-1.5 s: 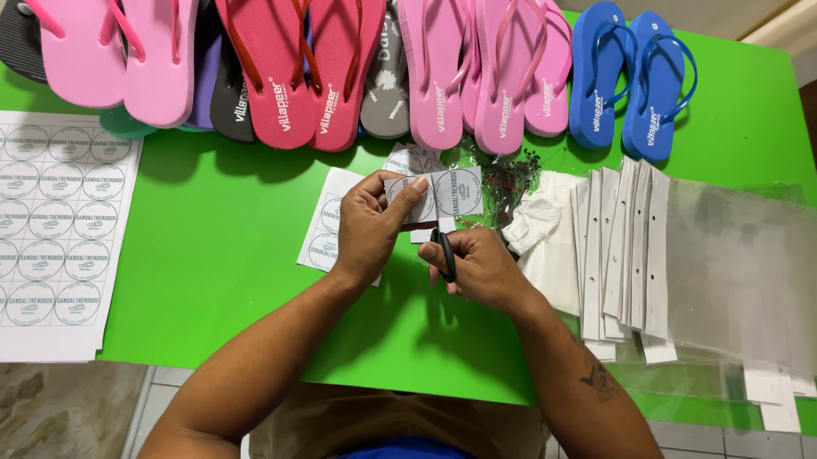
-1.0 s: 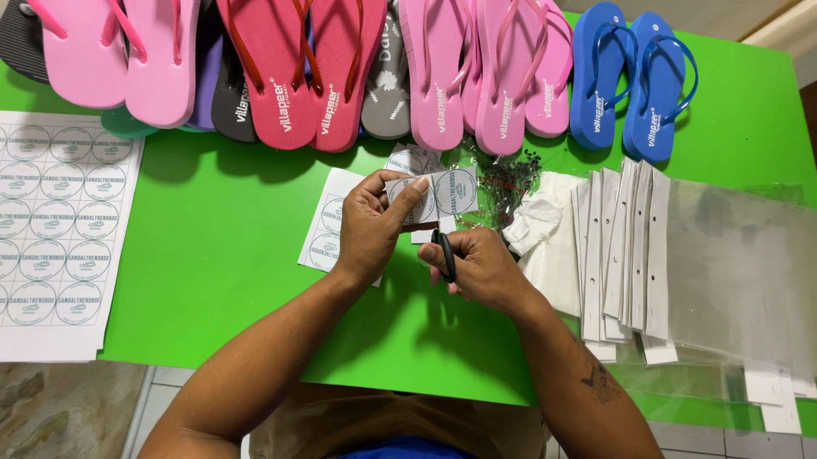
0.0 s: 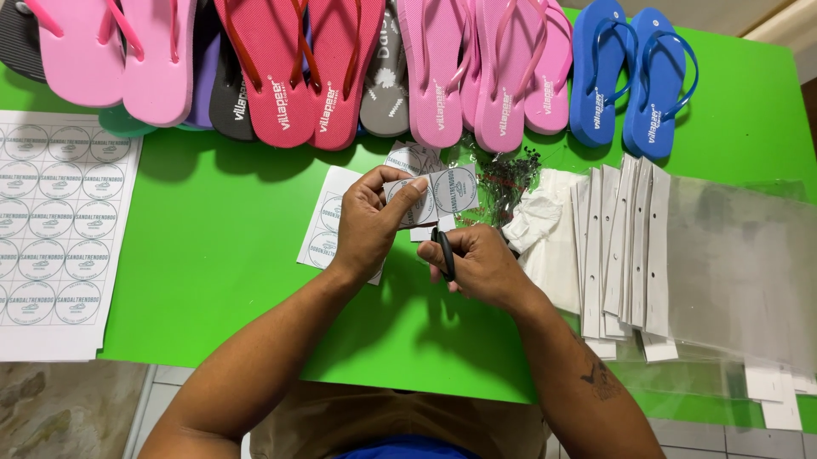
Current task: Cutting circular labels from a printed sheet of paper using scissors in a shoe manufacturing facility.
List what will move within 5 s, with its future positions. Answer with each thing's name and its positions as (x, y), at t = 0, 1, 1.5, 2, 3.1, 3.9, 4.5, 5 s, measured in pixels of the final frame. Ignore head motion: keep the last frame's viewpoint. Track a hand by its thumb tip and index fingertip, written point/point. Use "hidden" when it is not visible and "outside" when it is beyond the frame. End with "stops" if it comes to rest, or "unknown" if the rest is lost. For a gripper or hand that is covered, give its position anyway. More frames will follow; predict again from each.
black-handled scissors: (440, 238) (429, 250) (524, 194) (518, 192) (496, 191) (524, 188) (499, 187) (504, 189)
square paper label with round logo: (408, 200) (376, 201) (414, 226) (415, 231) (443, 197) (415, 167) stops
square paper label with round logo: (454, 189) (416, 165) (452, 192) (465, 194) stops
left hand: (422, 182)/(416, 181) (404, 171)/(385, 159) (443, 202)/(424, 183) (426, 202)/(425, 181) (433, 190)/(418, 169) (405, 169)/(393, 155) (449, 238)/(452, 225) (449, 226)/(454, 214)
right hand: (416, 240)/(431, 276) (409, 264)/(435, 292) (486, 186)/(483, 203) (474, 189)/(480, 200) (458, 203)/(493, 186) (485, 184)/(524, 175) (471, 208)/(513, 181) (474, 193)/(510, 181)

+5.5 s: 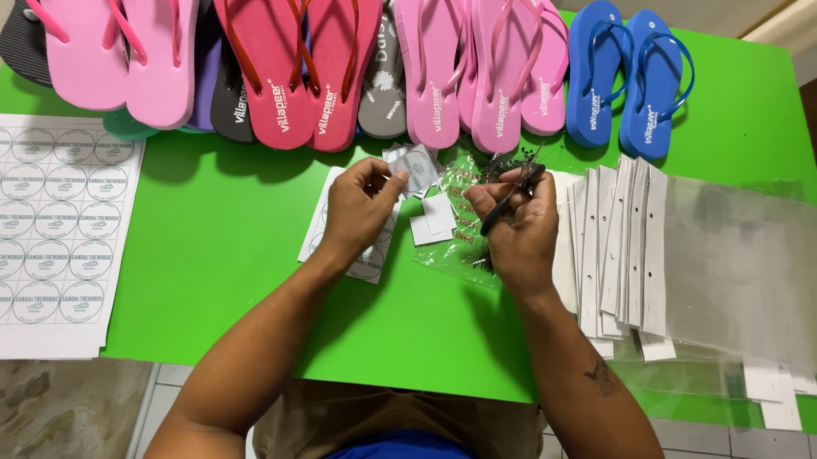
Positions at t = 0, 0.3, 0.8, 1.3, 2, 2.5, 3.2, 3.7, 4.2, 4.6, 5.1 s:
black-handled scissors: (514, 194) (517, 193) (513, 195) (509, 194) (498, 195) (474, 206) (513, 197) (446, 234) (434, 244) stops
paper sheet with four round labels: (347, 227) (347, 227) (347, 227) (347, 227) (339, 258) (396, 216) (440, 177) (375, 112) (381, 118) (392, 130) (390, 132)
square paper label with round logo: (416, 170) (396, 172) (406, 168) (407, 166) (407, 166) hidden hidden hidden hidden hidden hidden
left hand: (404, 173)/(400, 183) (389, 167)/(383, 186) (390, 168)/(395, 164) (366, 174)/(358, 152) (351, 243)/(341, 206) (396, 175)/(385, 134) (442, 198)/(436, 193) (393, 154)/(382, 151) (403, 163)/(391, 155) (410, 172)/(398, 160) (411, 172)/(397, 162)
right hand: (470, 189)/(503, 178) (470, 191)/(504, 178) (468, 193)/(501, 179) (466, 194)/(498, 181) (453, 198)/(487, 183) (437, 222)/(468, 193) (479, 187)/(512, 178) (428, 234)/(427, 259) (416, 249)/(425, 283) (416, 242)/(428, 280) (414, 242)/(434, 282)

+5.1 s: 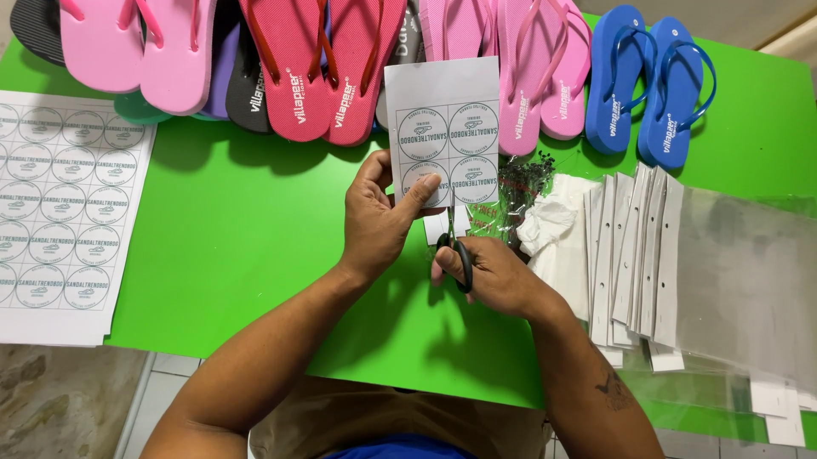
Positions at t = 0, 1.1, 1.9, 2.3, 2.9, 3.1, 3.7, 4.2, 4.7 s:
paper sheet with four round labels: (443, 133) (441, 130) (439, 128) (437, 126) (430, 131) (425, 141) (429, 150) stops
left hand: (434, 172)/(418, 160) (433, 170)/(416, 157) (430, 168)/(414, 156) (430, 167)/(413, 155) (430, 166)/(413, 154) (418, 156)/(400, 143) (430, 168)/(411, 155) stops

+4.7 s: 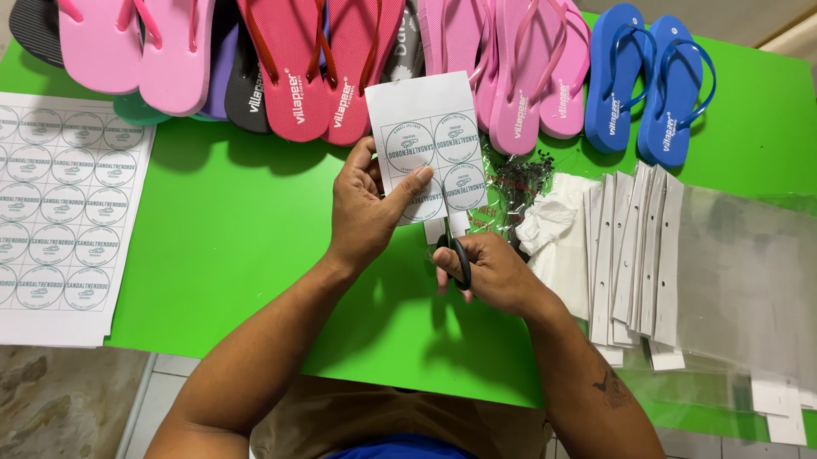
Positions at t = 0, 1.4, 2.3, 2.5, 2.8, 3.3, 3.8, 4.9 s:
paper sheet with four round labels: (426, 148) (425, 147) (414, 162) (416, 162) (416, 162) (415, 161) (415, 161) (423, 172)
left hand: (429, 169)/(407, 149) (429, 169)/(407, 148) (406, 147)/(396, 167) (413, 154)/(403, 169) (412, 154)/(402, 169) (413, 152)/(403, 169) (408, 153)/(401, 168) (422, 155)/(409, 175)
right hand: (428, 249)/(438, 288) (428, 250)/(445, 286) (423, 266)/(441, 297) stops

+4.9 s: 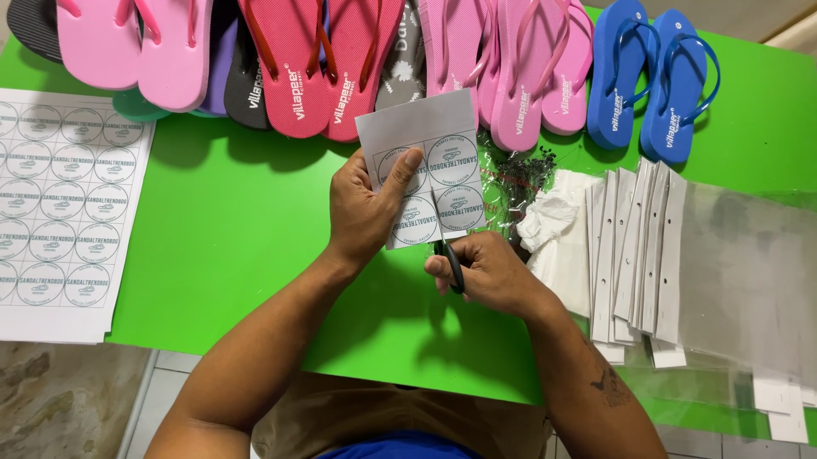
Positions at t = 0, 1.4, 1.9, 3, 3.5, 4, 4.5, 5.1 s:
black-handled scissors: (444, 244) (445, 241) (443, 242) (446, 245) (446, 244) (443, 253) (455, 257) (454, 251)
paper sheet with four round labels: (423, 168) (422, 168) (419, 166) (423, 175) (423, 174) (415, 167) (425, 179) (431, 184)
right hand: (424, 260)/(443, 292) (424, 259)/(444, 291) (421, 259)/(444, 289) (424, 258)/(442, 288) (424, 259)/(442, 288) (421, 270)/(441, 297) (441, 273)/(458, 307) (439, 262)/(450, 290)

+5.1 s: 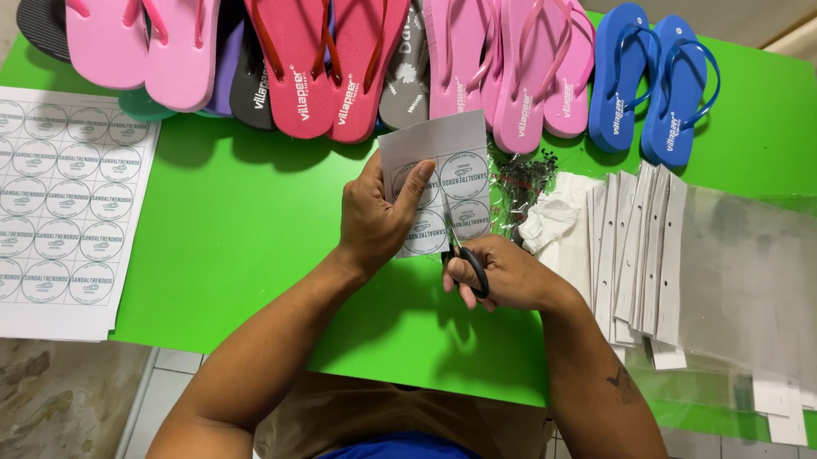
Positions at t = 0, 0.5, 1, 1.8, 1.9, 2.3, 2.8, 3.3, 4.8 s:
paper sheet with four round labels: (435, 184) (420, 168) (438, 186) (449, 189) (444, 184) (448, 194) (446, 196) (445, 194) (441, 191)
left hand: (428, 167)/(418, 177) (410, 155)/(390, 170) (417, 162)/(411, 177) (429, 172)/(415, 189) (426, 168)/(416, 183) (438, 175)/(430, 195) (440, 175)/(432, 199) stops
right hand: (442, 261)/(453, 290) (443, 268)/(460, 298) (444, 256)/(460, 290) (440, 256)/(459, 307) (437, 256)/(457, 301) (433, 249)/(454, 290) (437, 245)/(450, 285) stops

